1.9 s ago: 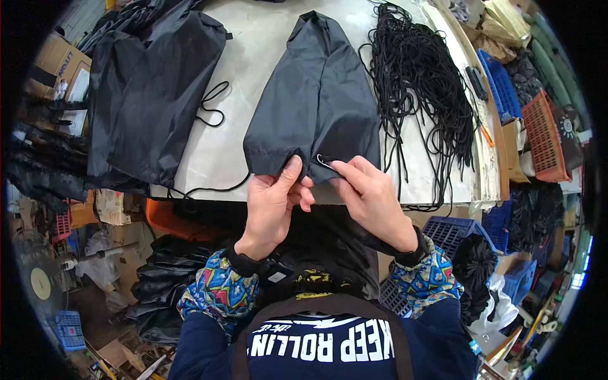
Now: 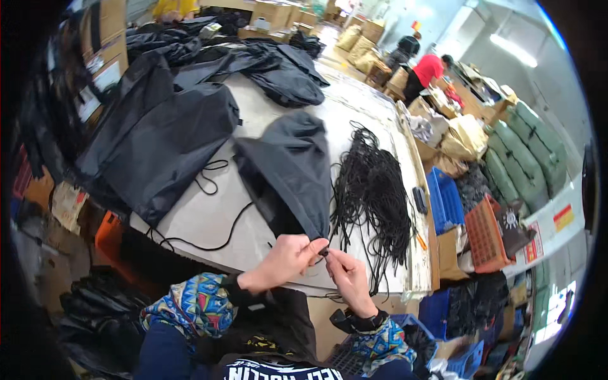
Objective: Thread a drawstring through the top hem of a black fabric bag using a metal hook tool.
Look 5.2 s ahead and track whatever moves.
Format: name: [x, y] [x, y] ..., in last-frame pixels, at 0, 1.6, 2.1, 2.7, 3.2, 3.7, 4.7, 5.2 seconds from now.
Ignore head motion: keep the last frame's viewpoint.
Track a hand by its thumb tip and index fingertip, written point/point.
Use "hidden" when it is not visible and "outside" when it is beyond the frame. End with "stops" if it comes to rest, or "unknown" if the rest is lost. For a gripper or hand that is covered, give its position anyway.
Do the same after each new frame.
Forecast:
black fabric bag: [290, 171] [328, 197] [297, 177] [300, 183] [286, 189] [283, 194] [287, 198] [282, 200]
metal hook tool: hidden [424, 242] [370, 250] [301, 255] [300, 255] [291, 263] [291, 265] [301, 285]
black drawstring: [228, 239] [315, 262] [301, 262] [351, 284] [325, 248] [322, 252] [323, 255] [313, 260]
left hand: [326, 243]/[309, 260] [283, 237]/[298, 230] [264, 231]/[270, 224] [307, 233]/[310, 238] [277, 246]/[280, 252] [276, 254]/[278, 257] [284, 258]/[290, 259] [275, 248]/[279, 256]
right hand: [327, 258]/[323, 254] [426, 248]/[420, 236] [408, 273]/[403, 268] [313, 259]/[314, 249] [294, 264]/[295, 263] [290, 271]/[294, 273] [292, 275]/[296, 275] [310, 291]/[307, 284]

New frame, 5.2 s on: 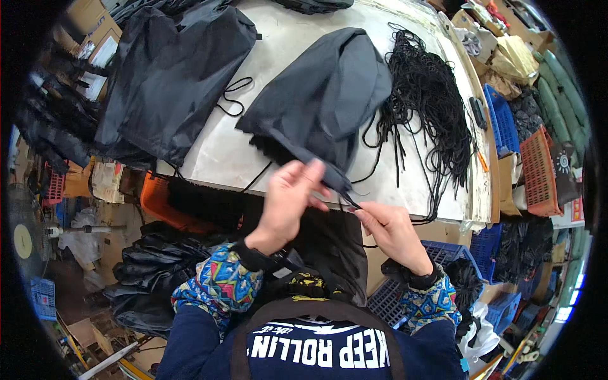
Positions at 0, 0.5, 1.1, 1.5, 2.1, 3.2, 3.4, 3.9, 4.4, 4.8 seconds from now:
black fabric bag: [318, 104] [339, 108] [326, 96] [385, 115] [398, 118] [307, 96] [292, 95] [273, 94] [268, 85] [268, 85]
metal hook tool: [350, 210] [362, 209] [354, 206] [413, 62] hidden hidden hidden [353, 160] [380, 182] [405, 205]
black drawstring: [364, 178] [378, 225] [351, 185] [325, 176] hidden [356, 180] [356, 180] [177, 124] [175, 115] hidden
black drawstring: hidden hidden hidden hidden hidden hidden hidden [332, 173] [402, 179] [383, 217]
left hand: [315, 165]/[321, 175] [330, 154]/[335, 170] [323, 149]/[327, 163] [374, 184]/[366, 183] [348, 161]/[336, 157] [263, 134]/[271, 131] [242, 133]/[252, 137] [199, 118]/[190, 125] [222, 137]/[212, 124] [357, 226]/[371, 221]
right hand: [360, 218]/[357, 208] [385, 213]/[380, 209] [362, 203]/[352, 206] [404, 78]/[404, 61] unknown

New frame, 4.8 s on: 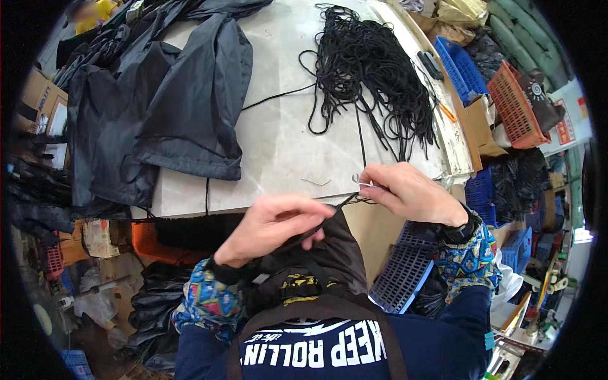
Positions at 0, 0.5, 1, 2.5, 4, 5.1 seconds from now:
black fabric bag: [198, 106] [198, 106] [198, 106] [198, 106] [216, 126] [210, 126]
metal hook tool: [364, 182] [358, 193] [350, 204] [286, 253] [271, 182] [266, 205]
black drawstring: [342, 202] [314, 192] [282, 208] [308, 172] [337, 159] [336, 155]
left hand: [315, 219]/[329, 210] [285, 190]/[301, 177] [100, 282]/[103, 252] [278, 198]/[284, 198] [245, 190]/[258, 187] [248, 182]/[254, 183]
right hand: [364, 194]/[368, 187] [349, 204]/[354, 197] [348, 211]/[341, 209] [318, 260]/[307, 252] [279, 198]/[279, 188] [285, 204]/[274, 191]

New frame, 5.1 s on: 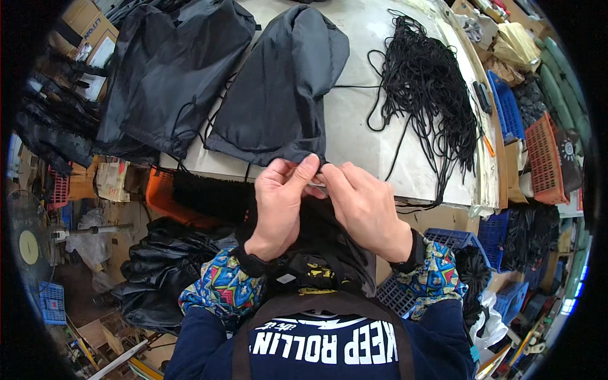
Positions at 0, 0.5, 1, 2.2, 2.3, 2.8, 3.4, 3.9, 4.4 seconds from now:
black fabric bag: [280, 93] [298, 104] [344, 100] [341, 85] [348, 91] [330, 114] [309, 107] [307, 104] [305, 101]
metal hook tool: [318, 184] [388, 177] hidden hidden hidden [375, 152] [339, 140] [328, 138] [337, 173]
black drawstring: [396, 155] [389, 206] [388, 210] [413, 183] [414, 194] [403, 193] [340, 192] [330, 188] [325, 191]
left hand: [309, 157]/[312, 160] [367, 163]/[368, 166] [374, 165]/[378, 176] [266, 126]/[275, 122] [270, 139]/[283, 134] [338, 217]/[341, 207] [307, 191]/[305, 208] [316, 184]/[313, 187] [302, 165]/[305, 173]
right hand: [336, 189]/[331, 173] [397, 188]/[395, 180] [400, 179]/[399, 180] [527, 272]/[528, 267] [529, 256]/[527, 248] [377, 157]/[373, 164] [337, 152]/[327, 150] [328, 150]/[319, 144] [343, 184]/[349, 148]

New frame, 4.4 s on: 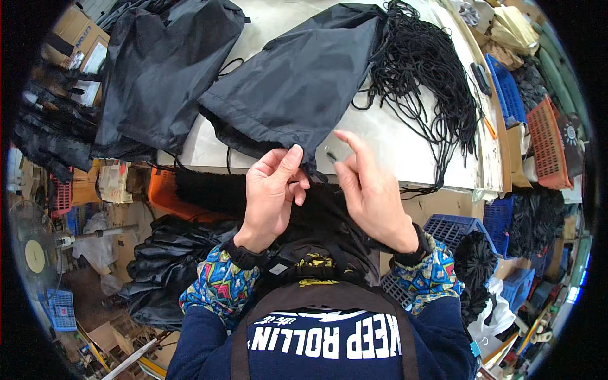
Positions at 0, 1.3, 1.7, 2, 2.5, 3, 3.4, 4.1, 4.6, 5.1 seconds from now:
black fabric bag: [295, 85] [308, 87] [349, 91] [364, 83] [353, 100] [389, 109] [267, 33] [316, 89] [277, 95] [162, 56]
metal hook tool: [332, 157] [383, 201] [355, 184] [401, 175] [517, 148] hidden [514, 155] [330, 199] [352, 59] [391, 91]
black drawstring: hidden hidden [253, 74] [264, 21] [232, 41] [210, 58] [197, 69] hidden hidden hidden
black drawstring: [320, 177] [372, 187] [425, 141] [476, 91] hidden hidden [318, 142] [368, 168] [328, 165] hidden
left hand: [295, 151]/[299, 159] [322, 159]/[325, 171] [349, 162]/[357, 171] [352, 160]/[352, 153] [274, 126]/[269, 128] [336, 37]/[325, 39] [213, 77]/[226, 75] [230, 107]/[227, 93] [182, 105]/[182, 79] [153, 47]/[140, 40]
right hand: [339, 168]/[343, 130] [387, 209]/[384, 202] [362, 187]/[352, 190] [368, 196]/[366, 194] unknown

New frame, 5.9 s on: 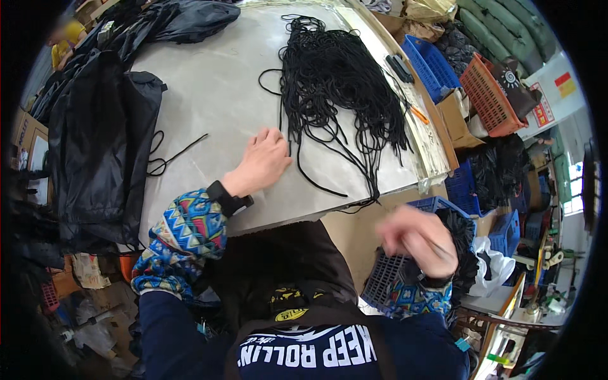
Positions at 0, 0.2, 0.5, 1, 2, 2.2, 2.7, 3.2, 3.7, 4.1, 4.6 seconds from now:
metal hook tool: [439, 249] [400, 170] [365, 116] [278, 223] [278, 231] [290, 215] [287, 210] [278, 242] [267, 281] [218, 329] [274, 15]
black drawstring: [281, 119] [330, 139] [200, 172] [245, 210] [249, 219] [234, 216] [246, 231] [260, 221] [247, 262] outside hidden
left hand: [290, 161]/[284, 149] [217, 169]/[237, 167] unknown
right hand: [400, 239]/[382, 231] [370, 192]/[357, 180] [374, 119]/[378, 121] [291, 234]/[274, 224] [282, 235]/[271, 226] [298, 223]/[295, 225] [309, 226]/[298, 226] [299, 255]/[290, 264] [297, 286]/[289, 281] [266, 325]/[250, 321] [288, 13]/[291, 18]

